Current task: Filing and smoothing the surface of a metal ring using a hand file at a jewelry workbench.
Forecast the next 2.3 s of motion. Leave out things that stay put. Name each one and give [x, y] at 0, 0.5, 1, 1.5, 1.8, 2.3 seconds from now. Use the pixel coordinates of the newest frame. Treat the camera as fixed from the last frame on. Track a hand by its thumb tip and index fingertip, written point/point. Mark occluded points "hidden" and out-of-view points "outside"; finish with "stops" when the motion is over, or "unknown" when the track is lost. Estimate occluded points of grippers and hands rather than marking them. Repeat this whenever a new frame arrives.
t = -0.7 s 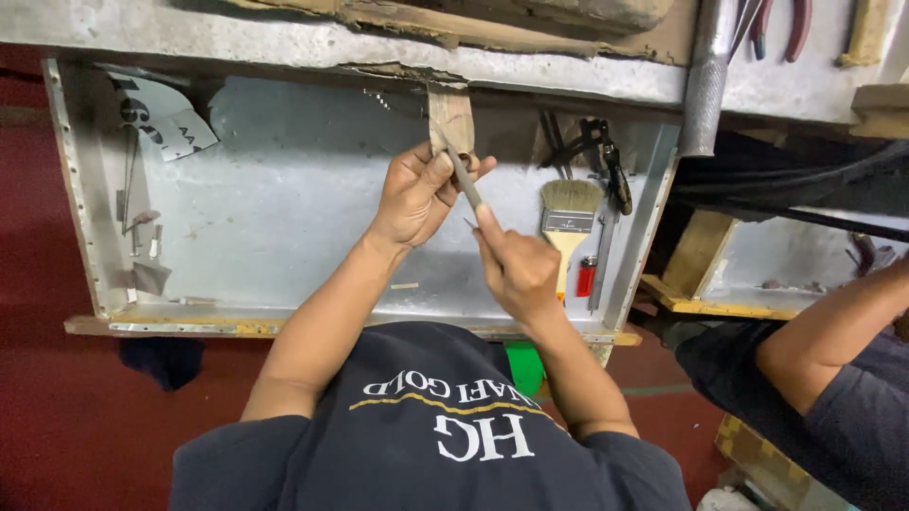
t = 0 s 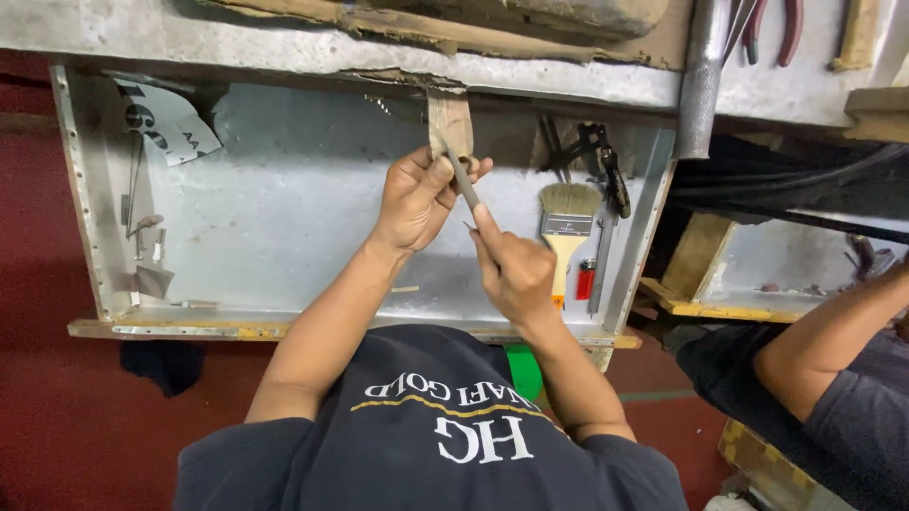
metal hand file: [462, 176] [461, 139] [463, 174] [458, 156] [463, 179] [458, 136]
right hand: [478, 232]/[477, 208] [477, 198]/[479, 170] [475, 224]/[476, 202] [479, 205]/[476, 180] [480, 227]/[478, 205] [475, 195]/[477, 170]

